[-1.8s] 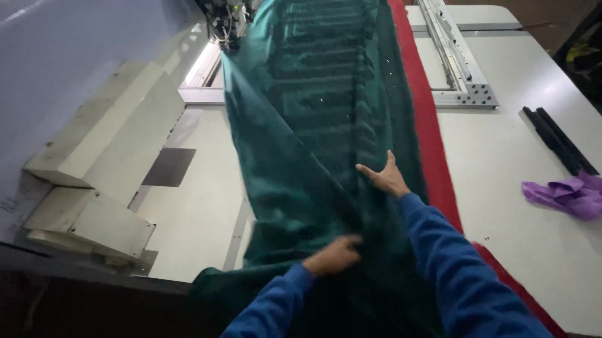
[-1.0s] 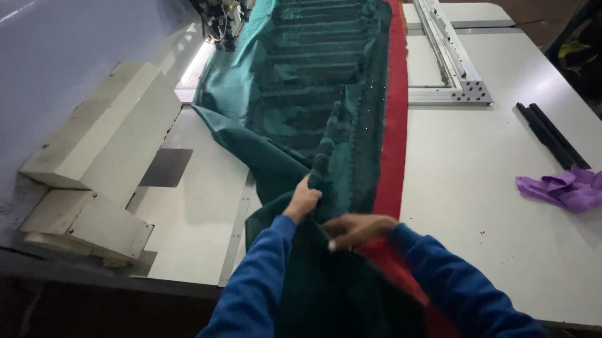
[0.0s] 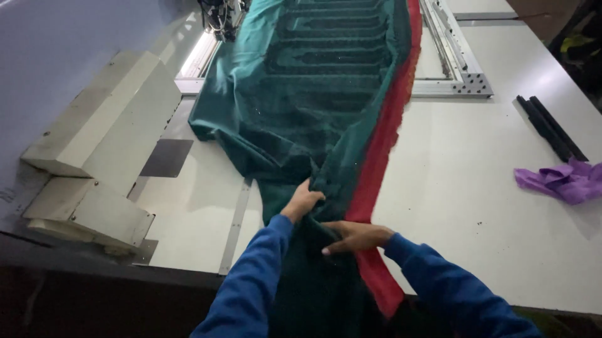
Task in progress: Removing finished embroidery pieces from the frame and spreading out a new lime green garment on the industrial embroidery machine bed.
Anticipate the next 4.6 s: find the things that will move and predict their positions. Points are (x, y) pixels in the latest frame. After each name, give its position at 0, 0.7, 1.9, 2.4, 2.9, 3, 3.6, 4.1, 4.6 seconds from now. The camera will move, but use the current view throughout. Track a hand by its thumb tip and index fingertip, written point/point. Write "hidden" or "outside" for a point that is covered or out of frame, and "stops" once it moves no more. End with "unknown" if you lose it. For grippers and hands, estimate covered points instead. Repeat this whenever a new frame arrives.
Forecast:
dark green embroidered fabric with red edge: (315, 146) (316, 151) (329, 164) (331, 160) (322, 159) (320, 159) (318, 153) (338, 169) (304, 191)
left hand: (329, 194)/(319, 179) (294, 179)/(270, 179) (362, 276)/(369, 269) (338, 173)/(338, 167) (352, 173)/(347, 175) (351, 171)/(354, 170) (308, 167)/(286, 142) (333, 231)/(347, 212) (307, 175)/(281, 164)
right hand: (316, 252)/(309, 233) (362, 209)/(355, 196) (369, 181)/(370, 175) (354, 168)/(347, 166) (349, 185)/(346, 184) (347, 188)/(343, 185) (334, 193)/(333, 178) (357, 168)/(391, 164) (340, 219)/(341, 200)

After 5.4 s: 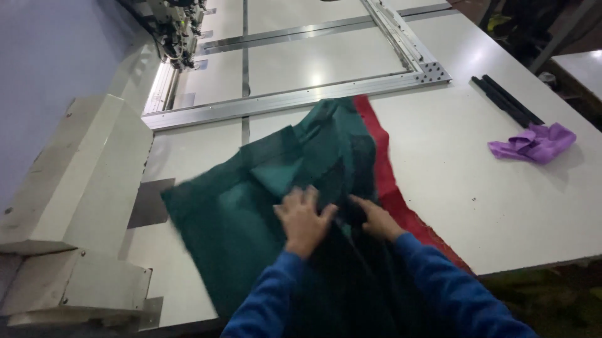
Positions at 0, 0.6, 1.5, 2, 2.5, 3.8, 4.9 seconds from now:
dark green embroidered fabric with red edge: (310, 230) (320, 273) (327, 299) (335, 311) outside outside outside
left hand: (335, 210)/(313, 199) (362, 310)/(363, 290) (350, 282)/(351, 261) (355, 276)/(353, 257) (380, 303)/(376, 295) outside/(503, 319) (521, 324)/(528, 313)
right hand: (367, 227)/(350, 198) (363, 253)/(370, 227) (365, 252)/(373, 258) (355, 258)/(360, 251) (381, 264)/(384, 259) outside outside

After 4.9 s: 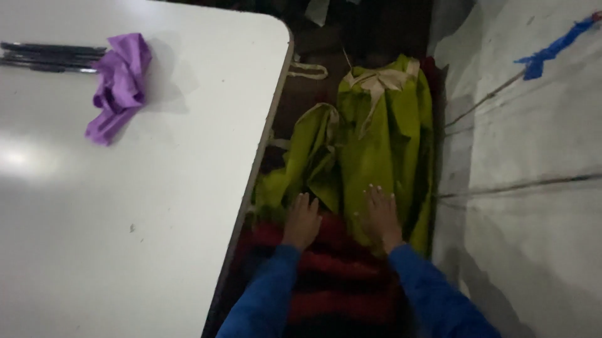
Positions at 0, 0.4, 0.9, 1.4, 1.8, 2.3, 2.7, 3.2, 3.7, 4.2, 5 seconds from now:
lime green fabric with beige trim: (367, 155) (367, 155) (367, 155) (372, 169) (364, 172) (357, 162) (352, 167) (348, 174) (354, 178) (329, 175) (316, 207)
left hand: (320, 216)/(316, 200) (331, 193)/(329, 169) (296, 195)/(293, 191) (294, 194)/(292, 195) (328, 187)/(328, 180) (340, 176)/(341, 149) (316, 175)/(318, 170) (378, 94)/(380, 88) (327, 192)/(320, 173) (315, 268)/(286, 50) outside/(209, 221)
right hand: (355, 212)/(365, 191) (348, 191)/(359, 169) (335, 199)/(344, 180) (333, 201)/(340, 184) (322, 212)/(332, 191) (342, 168)/(351, 179) (372, 126)/(381, 158) (335, 177)/(396, 132) (382, 100)/(417, 53) (354, 115)/(360, 69) (334, 162)/(362, 88)

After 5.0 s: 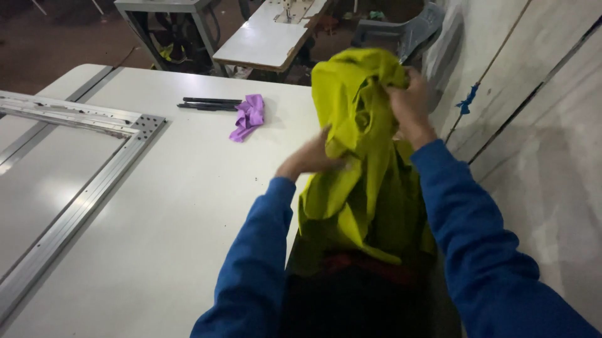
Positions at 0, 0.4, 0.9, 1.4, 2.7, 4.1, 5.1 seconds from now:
lime green fabric with beige trim: (362, 160) (348, 166) (335, 151) (290, 155) (208, 240) (53, 261) (35, 256)
left hand: (351, 163)/(334, 124) (322, 97)/(329, 90) (312, 151)/(298, 133) (211, 127)/(205, 103) (64, 200)/(47, 197) (37, 235)/(21, 243) (57, 252)/(21, 263)
right hand: (384, 87)/(390, 70) (332, 127)/(357, 57) (349, 67)/(358, 56) (263, 179)/(275, 145) (149, 248)/(143, 233) (82, 246)/(93, 244) (116, 252)/(103, 236)

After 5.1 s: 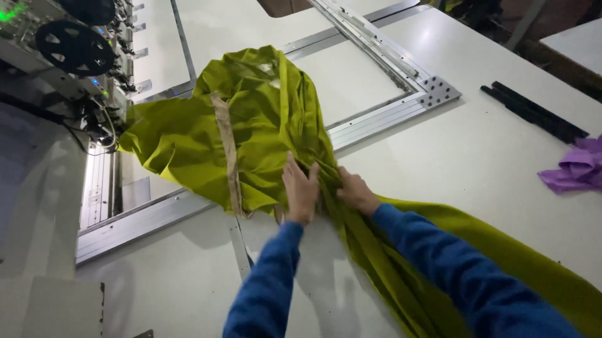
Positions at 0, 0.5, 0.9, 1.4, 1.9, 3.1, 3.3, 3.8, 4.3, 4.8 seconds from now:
lime green fabric with beige trim: (292, 150) (287, 155) (287, 143) (296, 144) (258, 190) stops
left hand: (315, 166)/(289, 154) (352, 224)/(333, 203) (301, 149)/(289, 127) (344, 191)/(344, 172) (358, 199)/(346, 185) outside outside outside outside outside
right hand: (337, 192)/(336, 170) (315, 174)/(321, 162) (317, 216)/(334, 165) (353, 207)/(350, 184) (368, 236)/(385, 204) outside outside outside outside outside

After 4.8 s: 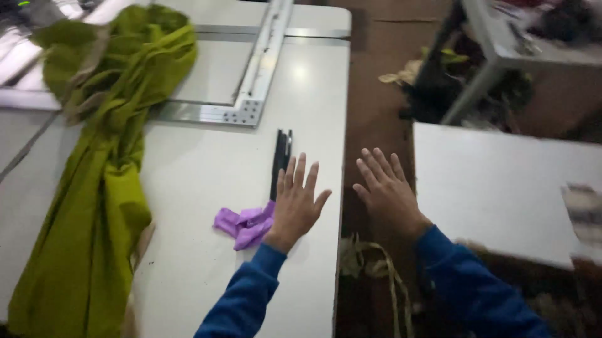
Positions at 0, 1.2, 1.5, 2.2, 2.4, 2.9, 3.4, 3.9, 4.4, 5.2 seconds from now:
lime green fabric with beige trim: (108, 141) (108, 141) (108, 141) (108, 141) (108, 141) (108, 141) (108, 141) (108, 141) (137, 110) (168, 105)
left hand: (330, 201)/(315, 172) (283, 70)/(261, 64) (285, 40)/(263, 36) outside (277, 0)/outside outside outside (193, 17)/(180, 21) (190, 16)/(178, 27) (214, 36)/(199, 40)
right hand: (352, 194)/(357, 169) (290, 73)/(280, 57) (291, 42)/(282, 28) (283, 2)/outside (280, 3)/outside outside outside (185, 33)/(165, 20) (213, 42)/(211, 43) (203, 37)/(185, 38)

